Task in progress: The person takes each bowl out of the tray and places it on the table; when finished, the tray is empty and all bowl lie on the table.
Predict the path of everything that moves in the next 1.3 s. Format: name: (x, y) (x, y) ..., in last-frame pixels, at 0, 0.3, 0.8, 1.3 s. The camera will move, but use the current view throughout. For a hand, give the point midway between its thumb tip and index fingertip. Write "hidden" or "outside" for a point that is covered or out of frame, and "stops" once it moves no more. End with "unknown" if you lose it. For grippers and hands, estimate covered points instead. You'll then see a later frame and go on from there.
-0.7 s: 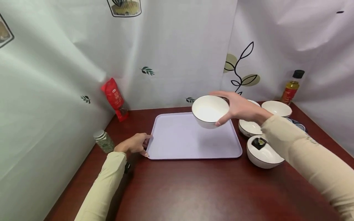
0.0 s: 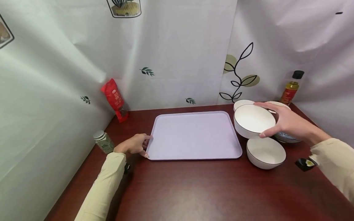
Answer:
white bowl with dark rim: (254, 121) (271, 129) (302, 140) hidden
right hand: (256, 119) (274, 127) (306, 138) unknown

